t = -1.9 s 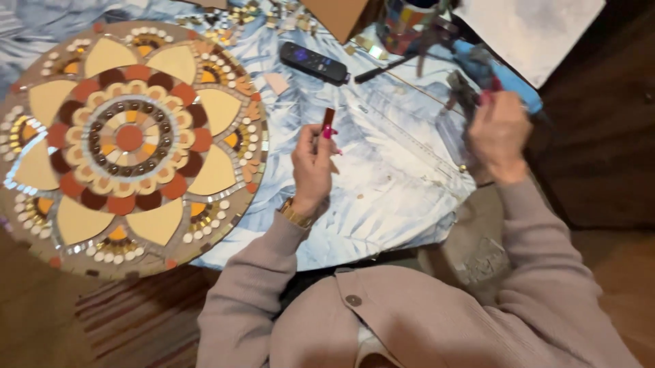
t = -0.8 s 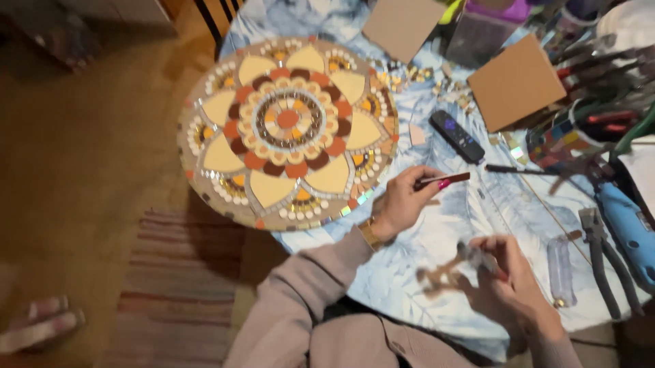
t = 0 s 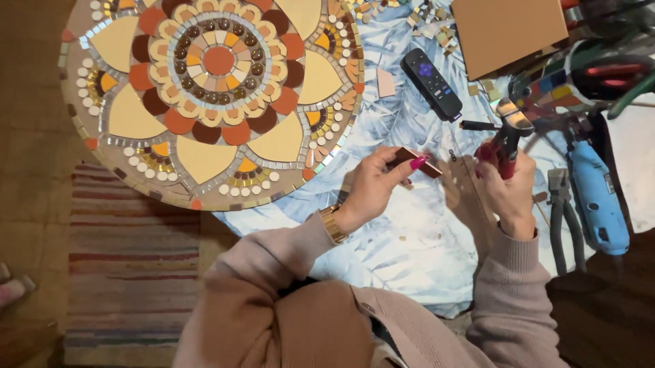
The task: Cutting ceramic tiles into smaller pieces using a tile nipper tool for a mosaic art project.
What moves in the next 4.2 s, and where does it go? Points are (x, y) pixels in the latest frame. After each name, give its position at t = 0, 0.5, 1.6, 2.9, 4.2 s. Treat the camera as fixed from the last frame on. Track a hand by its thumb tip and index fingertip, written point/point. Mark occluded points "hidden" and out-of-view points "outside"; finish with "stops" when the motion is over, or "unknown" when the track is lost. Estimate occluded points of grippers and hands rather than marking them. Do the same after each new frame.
red-handled tile nipper: (509, 141) (501, 146) (466, 150) (458, 154) (456, 156)
brown ceramic tile strip: (420, 164) (412, 154) (413, 145) (413, 142) (417, 141)
left hand: (414, 164)/(420, 156) (408, 158)/(411, 148) (413, 141)/(409, 140) (415, 135)/(407, 139) (420, 136)/(412, 135)
right hand: (484, 165)/(481, 152) (483, 165)/(478, 150) (485, 172)/(486, 157) (477, 178)/(476, 160) (476, 182)/(476, 161)

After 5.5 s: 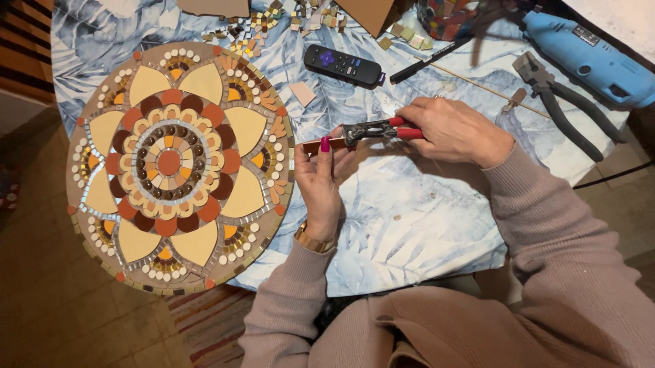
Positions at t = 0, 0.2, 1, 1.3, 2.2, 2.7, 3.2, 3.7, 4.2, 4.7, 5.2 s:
left hand: (321, 139)/(321, 141) (321, 139)/(321, 141) (323, 140)/(323, 139) (324, 140)/(323, 141) (320, 142)/(334, 143) (322, 142)/(337, 143) (320, 143)/(334, 140) stops
right hand: (409, 143)/(401, 123) (410, 142)/(402, 122) (414, 140)/(406, 125) (414, 144)/(408, 128) (413, 137)/(399, 108) (414, 138)/(398, 111) (411, 142)/(397, 117) (412, 141)/(397, 120) (412, 142)/(402, 126) (411, 143)/(404, 134) (402, 138)/(401, 127)

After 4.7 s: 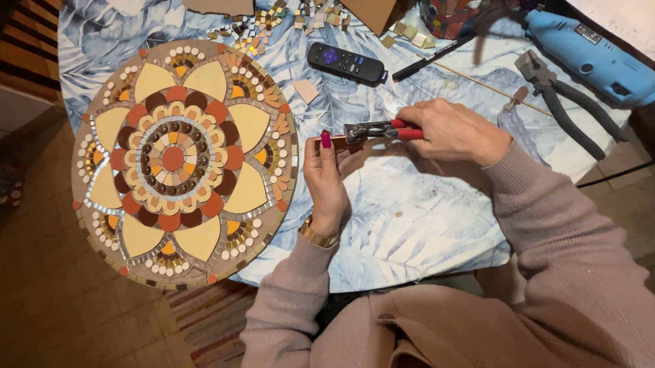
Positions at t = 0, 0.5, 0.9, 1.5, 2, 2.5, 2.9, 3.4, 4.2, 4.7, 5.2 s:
left hand: (321, 139)/(335, 138) (318, 137)/(332, 137) (330, 137)/(350, 144) (326, 139)/(348, 147) stops
right hand: (413, 141)/(406, 132) (404, 136)/(403, 125) (410, 133)/(401, 111) (410, 142)/(396, 118) (408, 144)/(394, 120) (406, 148)/(393, 123) (406, 147)/(393, 123) (406, 147)/(394, 126) (408, 147)/(404, 135) (408, 145)/(401, 130) (409, 145)/(400, 128)

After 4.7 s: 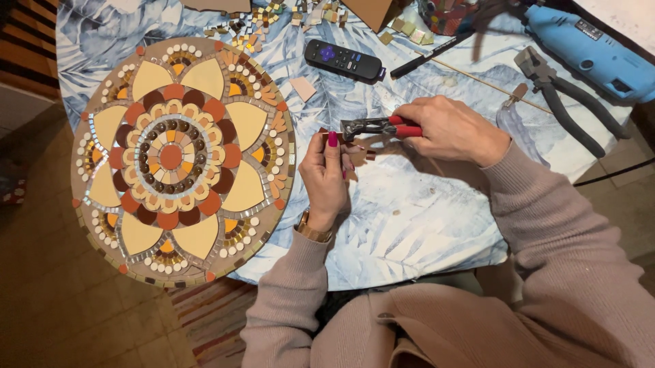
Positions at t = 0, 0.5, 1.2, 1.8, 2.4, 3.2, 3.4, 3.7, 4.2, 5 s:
red-handled tile nipper: (381, 127) (380, 127) (381, 128) (381, 123) (381, 124) (372, 120) (374, 111) (386, 91) (386, 94) (371, 125)
brown ceramic tile strip: (336, 137) (335, 137) (338, 137) (334, 134) (335, 136) (326, 131) (322, 132) (268, 138) (286, 134) (330, 137)
left hand: (331, 134)/(345, 148) (332, 134)/(346, 148) (332, 133)/(346, 147) (292, 137)/(310, 120) (320, 136)/(337, 137) (315, 129)/(332, 136) (311, 128)/(328, 134) (274, 139)/(279, 123) (274, 137)/(286, 131) (317, 137)/(336, 144)
right hand: (408, 141)/(400, 127) (408, 141)/(399, 124) (410, 141)/(401, 125) (410, 135)/(404, 115) (409, 135)/(404, 117) (396, 129)/(399, 119) (395, 121)/(401, 108) (410, 104)/(410, 90) (411, 108)/(408, 91) (394, 139)/(385, 113)

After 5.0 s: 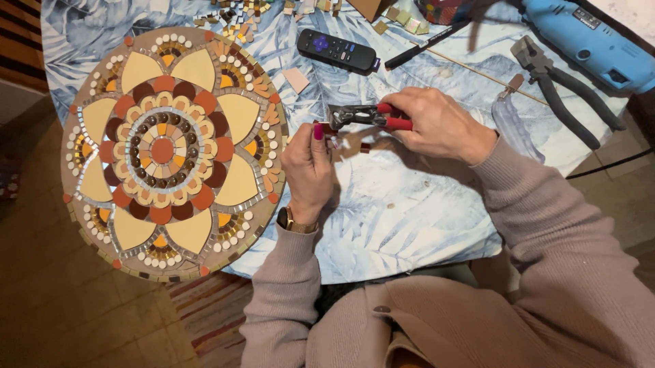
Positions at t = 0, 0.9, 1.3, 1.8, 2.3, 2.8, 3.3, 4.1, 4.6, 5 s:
red-handled tile nipper: (368, 117) (370, 118) (370, 118) (372, 118) (371, 118) (373, 115) (372, 116) (388, 87) (387, 98) (366, 143)
left hand: (313, 128)/(332, 136) (300, 130)/(329, 131) (313, 127)/(338, 137) (319, 128)/(338, 130) (320, 128)/(339, 128) (305, 125)/(326, 106) (304, 129)/(326, 104) (313, 131)/(339, 107) (346, 141)/(349, 112) (350, 146)/(354, 117)
right hand: (392, 131)/(383, 104) (393, 133)/(384, 114) (394, 134)/(386, 118) (394, 134)/(385, 114) (394, 133)/(385, 114) (396, 129)/(393, 117) (400, 128)/(395, 118) (406, 108)/(398, 90) (387, 117)/(390, 103) (356, 159)/(366, 130)

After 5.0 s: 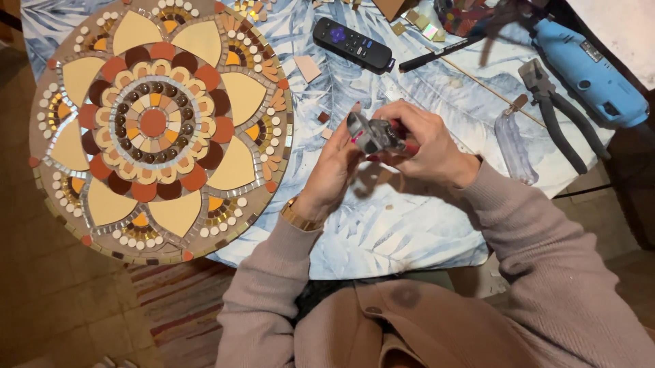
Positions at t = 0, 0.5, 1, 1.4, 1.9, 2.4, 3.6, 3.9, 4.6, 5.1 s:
red-handled tile nipper: (379, 136) (374, 147) (380, 146) (398, 94) (394, 119) (382, 126) (376, 122) (364, 131) stops
brown ceramic tile strip: hidden hidden hidden hidden (344, 169) hidden hidden hidden (317, 146) (317, 148)
left hand: (360, 137)/(366, 109) (369, 146)/(363, 106) (366, 144)/(366, 162) (337, 134)/(350, 140) (324, 170)/(333, 130) (330, 175)/(336, 125) (307, 142)/(324, 134) (303, 134)/(316, 148) (308, 139)/(313, 158) (309, 141)/(310, 161)
right hand: (367, 151)/(380, 123) (370, 149)/(379, 127) (370, 153)/(380, 128) (384, 130)/(394, 130) (376, 163)/(371, 135) (368, 172)/(361, 142) (392, 146)/(381, 122) (380, 146)/(374, 123) (387, 149)/(373, 123) (387, 151)/(371, 124)

